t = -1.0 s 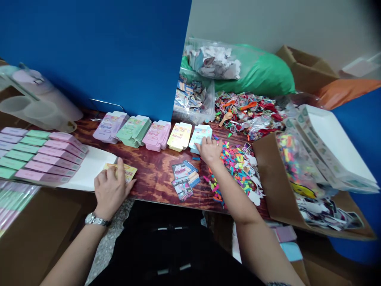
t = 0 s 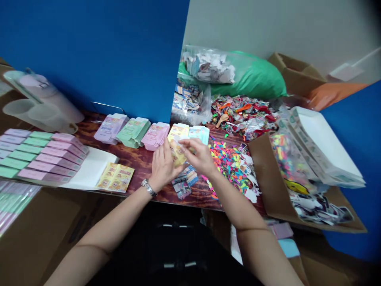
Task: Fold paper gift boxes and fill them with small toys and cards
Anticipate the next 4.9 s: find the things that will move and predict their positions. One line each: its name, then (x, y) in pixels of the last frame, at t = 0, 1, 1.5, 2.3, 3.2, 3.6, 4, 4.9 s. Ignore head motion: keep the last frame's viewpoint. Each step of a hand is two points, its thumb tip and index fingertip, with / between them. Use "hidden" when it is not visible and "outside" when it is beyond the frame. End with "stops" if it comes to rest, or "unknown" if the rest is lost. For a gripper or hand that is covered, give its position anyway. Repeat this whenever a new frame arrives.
yellow paper gift box: (177, 151) (177, 167) (179, 171) (170, 168) (179, 170) (186, 172) (188, 174) (188, 179)
small printed card: hidden hidden hidden (180, 170) (181, 168) (186, 170) (187, 171) (189, 177)
white charm keychain: hidden hidden hidden hidden hidden (249, 161) (248, 161) (231, 163)
left hand: (187, 163)/(168, 139) (181, 172)/(173, 150) (181, 175)/(175, 151) (178, 179)/(170, 159) (182, 178)/(174, 163) (190, 181)/(181, 163) (191, 182)/(183, 165) (193, 189)/(185, 170)
right hand: (182, 148)/(178, 143) (183, 163)/(179, 160) (186, 168)/(183, 158) (176, 179)/(180, 160) (206, 170)/(201, 165) (246, 167)/(248, 165) (243, 169)/(245, 167) (230, 162)/(232, 160)

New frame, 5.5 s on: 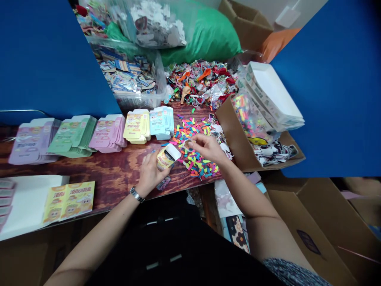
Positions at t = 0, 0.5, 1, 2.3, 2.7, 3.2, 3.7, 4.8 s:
yellow paper gift box: (167, 157) (165, 157) (161, 157) (165, 161) (166, 162) (166, 179) (137, 222) (134, 216)
white charm keychain: (187, 145) (170, 148) hidden hidden hidden hidden hidden hidden
small green toy: hidden hidden hidden (182, 114) (181, 116) (188, 138) (159, 187) (159, 187)
left hand: (168, 166)/(160, 150) (166, 165)/(159, 147) (165, 163)/(156, 146) (168, 169)/(159, 150) (168, 170)/(160, 151) (173, 191)/(162, 165) (140, 246)/(151, 196) (140, 238)/(145, 191)
right hand: (188, 143)/(188, 146) (174, 152)/(170, 149) (191, 106)/(195, 102) (182, 117)/(181, 113) (183, 118)/(179, 113) (187, 145)/(181, 133) (165, 192)/(157, 183) (164, 191)/(165, 184)

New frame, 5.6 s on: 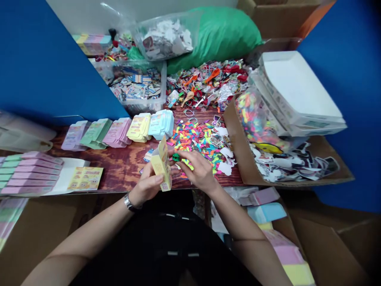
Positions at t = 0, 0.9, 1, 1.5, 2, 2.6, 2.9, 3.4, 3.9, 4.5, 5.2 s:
yellow paper gift box: (161, 165) (22, 266) outside outside (34, 174) (100, 153) (125, 151) (142, 147) (135, 148) (116, 153) (120, 153)
small green toy: (176, 158) (107, 203) (90, 211) (96, 194) hidden hidden hidden hidden hidden hidden hidden
small ring keychain: hidden hidden hidden hidden hidden (187, 112) (187, 110) (176, 118) (132, 140) hidden hidden
left hand: (163, 176)/(170, 153) (64, 255)/(77, 202) (16, 264)/(23, 211) outside (52, 183)/(55, 165) (109, 163)/(109, 154) (132, 160)/(131, 151) (151, 155)/(145, 142) (148, 155)/(141, 141) (139, 165)/(116, 146) (140, 164)/(128, 147)
right hand: (180, 163)/(177, 153) (108, 209)/(108, 199) (90, 221)/(94, 211) (98, 201)/(105, 193) (83, 210)/(82, 209) (188, 113)/(192, 114) (188, 112)/(187, 111) (178, 115)/(177, 115) (134, 139)/(133, 139) (133, 158)/(123, 155) (133, 152)/(130, 149)

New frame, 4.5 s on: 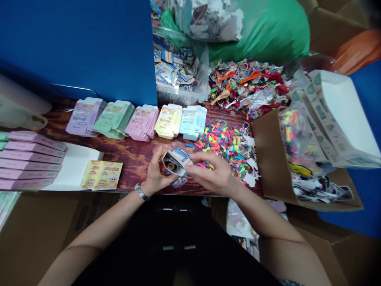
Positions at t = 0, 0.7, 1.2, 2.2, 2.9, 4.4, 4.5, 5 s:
yellow paper gift box: (173, 164) (176, 163) (174, 159) (151, 161) (112, 170) (115, 177) stops
yellow paper gift box: hidden hidden hidden (161, 122) (164, 123) (167, 154) (167, 155) (169, 158)
left hand: (180, 172)/(161, 148) (182, 171)/(174, 152) (179, 166)/(167, 142) (156, 172)/(137, 148) (130, 171)/(110, 153) (173, 159)/(163, 136) (173, 158)/(160, 135) (172, 160)/(164, 136)
right hand: (193, 172)/(185, 168) (186, 161)/(181, 156) (183, 160)/(174, 156) (152, 168)/(142, 153) (168, 131)/(166, 107) (172, 149)/(172, 144) (173, 150)/(170, 147) (175, 158)/(173, 142)

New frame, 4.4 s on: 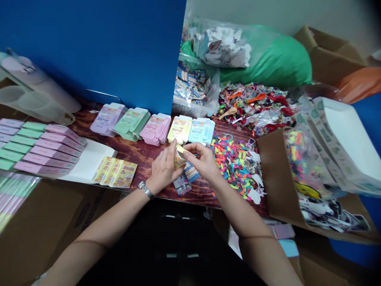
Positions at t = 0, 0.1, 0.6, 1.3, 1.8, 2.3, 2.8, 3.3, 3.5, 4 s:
yellow paper gift box: (180, 156) (180, 157) (181, 160) (165, 155) (176, 161) (186, 165) (188, 164) (196, 165) (198, 164) (207, 164)
blue striped card: hidden hidden hidden (191, 170) (191, 169) (192, 161) hidden hidden hidden hidden
white charm keychain: hidden hidden hidden hidden hidden hidden (252, 152) (253, 157) (241, 157) (223, 159)
left hand: (182, 164)/(176, 141) (182, 163)/(175, 139) (181, 165)/(178, 141) (175, 167)/(165, 144) (179, 172)/(173, 151) (185, 172)/(182, 155) (188, 173)/(183, 154) (195, 175)/(191, 156) (196, 174)/(193, 156) (200, 173)/(201, 156)
right hand: (184, 153)/(183, 149) (184, 154)/(181, 151) (185, 162)/(184, 147) (189, 174)/(194, 161) (197, 167)/(198, 160) (199, 163)/(195, 160) (258, 147)/(255, 145) (250, 163)/(253, 161) (242, 156)/(243, 155) (228, 158)/(229, 160)

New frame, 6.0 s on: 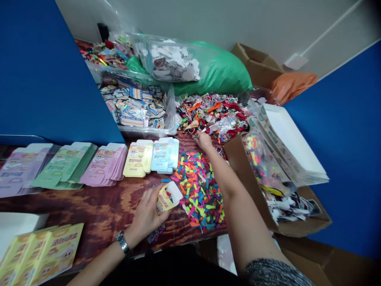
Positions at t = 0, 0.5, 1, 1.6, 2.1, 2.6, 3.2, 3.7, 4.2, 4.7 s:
yellow paper gift box: (168, 197) (162, 191) (154, 198) (151, 205) (149, 204) (147, 205) (150, 206) (149, 207) (146, 212) (140, 214)
small toy in clear wrapper: (196, 137) (191, 147) (152, 201) (154, 201) (149, 203) (147, 216) (155, 211) (157, 217) hidden hidden
left hand: (167, 206)/(164, 184) (166, 199)/(158, 180) (160, 207)/(150, 185) (157, 215)/(147, 191) (156, 216)/(145, 191) (154, 214)/(141, 190) (155, 216)/(144, 193) (152, 217)/(142, 194) (155, 221)/(136, 193) (151, 219)/(136, 201)
right hand: (194, 138)/(196, 135) (189, 148)/(192, 146) (152, 208)/(157, 196) (152, 203)/(156, 198) (150, 211)/(148, 197) (156, 218)/(155, 209) (157, 208)/(160, 201) (166, 220)/(167, 219) (196, 146)/(196, 148) (164, 207)/(158, 200)

